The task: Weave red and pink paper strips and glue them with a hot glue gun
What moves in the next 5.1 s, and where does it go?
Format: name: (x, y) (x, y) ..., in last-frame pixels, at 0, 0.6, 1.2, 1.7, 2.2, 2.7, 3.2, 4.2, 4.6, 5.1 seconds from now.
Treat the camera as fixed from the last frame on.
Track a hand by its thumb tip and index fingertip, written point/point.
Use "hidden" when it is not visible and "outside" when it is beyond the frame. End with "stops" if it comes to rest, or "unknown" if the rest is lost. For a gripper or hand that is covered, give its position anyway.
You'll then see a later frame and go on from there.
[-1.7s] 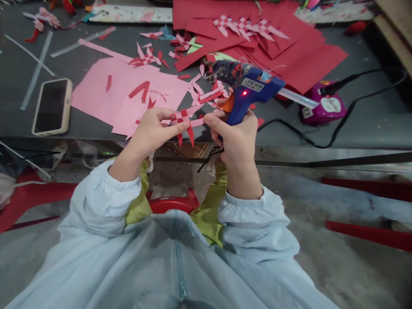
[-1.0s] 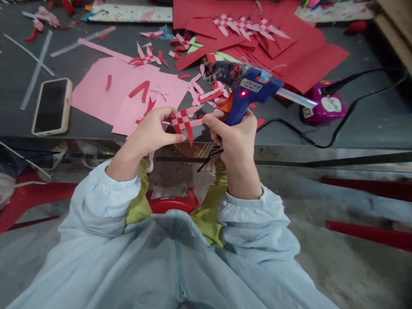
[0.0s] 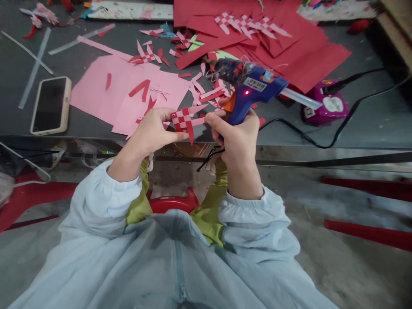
blue hot glue gun: (253, 86) (261, 85) (259, 85) (252, 86) (246, 88) (245, 89) (244, 90) (215, 120) stops
red and pink woven paper fish: (183, 119) (187, 114) (187, 112) (168, 116) (173, 123) stops
left hand: (192, 137)/(188, 127) (190, 142)/(190, 130) (187, 109)/(177, 123) (164, 116)/(157, 122) (167, 136)/(179, 138) (172, 129)/(173, 129) (174, 118)/(176, 116) (169, 116)/(173, 114) stops
right hand: (203, 112)/(217, 107) (211, 108)/(222, 105) (210, 109)/(220, 106) (210, 111)/(219, 109) (213, 105)/(216, 109) (212, 109)/(213, 110) (211, 111)/(213, 111) (203, 131)/(209, 145) (203, 133)/(216, 149) (200, 134)/(214, 148)

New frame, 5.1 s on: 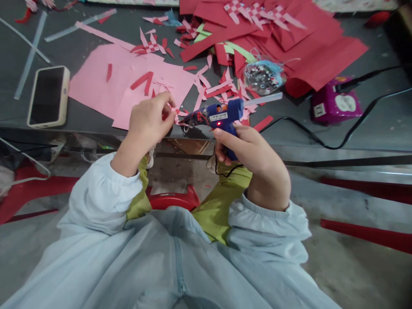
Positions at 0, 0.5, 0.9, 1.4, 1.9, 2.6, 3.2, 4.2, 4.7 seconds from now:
blue hot glue gun: (220, 118) (223, 116) (221, 115) (225, 117) (226, 118) (226, 118) (227, 117) (250, 101) (250, 101)
left hand: (171, 113)/(174, 110) (172, 112)/(174, 110) (171, 113)/(174, 110) (171, 114)/(174, 110) (171, 113)/(174, 110) (172, 114)/(175, 110) (171, 113)/(174, 110) (169, 124)/(179, 125) (171, 125)/(179, 125)
right hand: (206, 131)/(218, 146) (209, 130)/(221, 150) (208, 131)/(214, 144) (212, 131)/(219, 146) (211, 130)/(227, 157) (212, 130)/(227, 157) (213, 129)/(223, 149) (232, 117)/(236, 132) (232, 117)/(236, 130)

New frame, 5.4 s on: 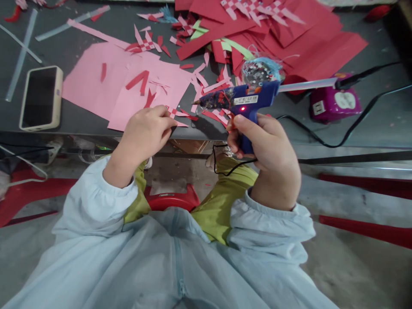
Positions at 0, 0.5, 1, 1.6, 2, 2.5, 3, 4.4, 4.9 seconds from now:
blue hot glue gun: (247, 101) (249, 99) (250, 97) (250, 97) (247, 97) (245, 98) (244, 98) (252, 94) (252, 95)
left hand: (169, 127)/(175, 126) (169, 129)/(176, 125) (171, 129)/(180, 127) (173, 129)/(178, 128) (166, 127)/(171, 124) (164, 124)/(172, 115) (167, 126)/(174, 126) (169, 118)/(167, 112) (162, 112)/(165, 106)
right hand: (227, 115)/(232, 132) (232, 114)/(234, 128) (232, 113)/(232, 126) (231, 114)/(231, 127) (228, 112)/(230, 127) (227, 109)/(230, 126) (227, 109)/(229, 127) (233, 106)/(233, 124) (233, 105)/(232, 123)

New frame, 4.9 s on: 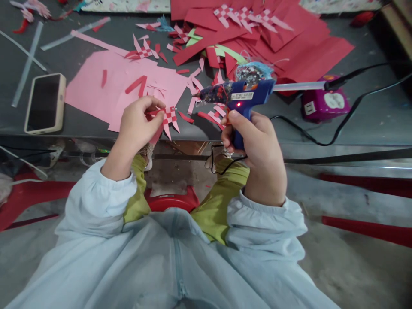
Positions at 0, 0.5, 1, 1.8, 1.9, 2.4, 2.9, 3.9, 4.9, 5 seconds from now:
blue hot glue gun: (243, 98) (240, 99) (240, 99) (240, 99) (240, 99) (222, 111) (221, 113) (221, 113) (230, 111) (232, 111)
red and pink woven paper fish: (168, 116) (174, 117) stops
left hand: (160, 115)/(163, 109) (176, 126)/(179, 125) (177, 128)/(180, 126) (175, 128)/(181, 121) (175, 127)/(180, 120) (173, 125)/(179, 117) (174, 125)/(178, 116) (174, 126)/(177, 117) (172, 127)/(176, 119) (171, 126)/(175, 120)
right hand: (225, 107)/(226, 124) (223, 108)/(225, 126) (223, 108)/(225, 125) (222, 109)/(225, 126) (222, 108)/(224, 127) (208, 124)/(214, 137) (206, 126)/(217, 144) (208, 126)/(218, 142) (215, 124)/(223, 140) (216, 123)/(224, 138)

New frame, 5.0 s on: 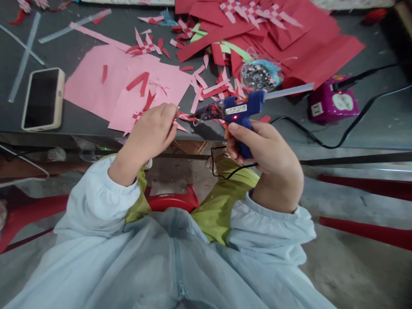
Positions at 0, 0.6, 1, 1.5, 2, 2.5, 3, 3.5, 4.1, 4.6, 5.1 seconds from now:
blue hot glue gun: (238, 111) (254, 99) (252, 101) (249, 101) (249, 101) (247, 102) (270, 89) (277, 90) (252, 112) (246, 113) (252, 106)
red and pink woven paper fish: (179, 118) (179, 119) (180, 119) (181, 120) (181, 119) (180, 118) (169, 115) (171, 115) (166, 106) (184, 108) (196, 112)
left hand: (173, 125)/(177, 119) (172, 126)/(180, 122) (174, 126)/(180, 124) (174, 126)/(179, 125) (170, 125)/(177, 118) (173, 126)/(181, 123) (157, 112)/(164, 106) (169, 119)/(174, 104) (167, 109)/(166, 95) (183, 113)/(179, 96) (196, 118)/(189, 99)
right hand: (221, 123)/(228, 139) (236, 117)/(237, 130) (233, 116)/(236, 131) (230, 115)/(234, 131) (232, 117)/(234, 131) (229, 117)/(232, 131) (247, 102)/(244, 118) (269, 116)/(276, 97) (248, 128)/(268, 115) (245, 124)/(262, 117) (244, 101)/(228, 101)

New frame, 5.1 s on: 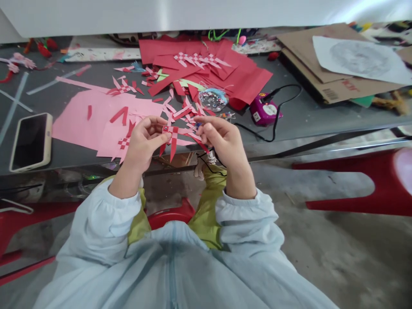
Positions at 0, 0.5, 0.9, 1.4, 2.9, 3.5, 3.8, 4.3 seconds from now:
red and pink woven paper fish: (171, 135) (170, 137) (156, 131) (158, 132) (159, 131) (149, 123) (153, 125) (172, 139)
left hand: (171, 139)/(164, 126) (169, 141)/(160, 134) (156, 132)/(144, 128) (163, 135)/(147, 129) (163, 135)/(151, 127) (153, 124)/(142, 122) (158, 124)/(147, 127) (175, 152)/(175, 150)
right hand: (201, 123)/(193, 123) (182, 140)/(183, 142) (192, 138)/(195, 140) (177, 148)/(175, 137) (162, 142)/(166, 143) (156, 172)/(171, 171) (158, 168)/(166, 167) (172, 142)/(179, 148)

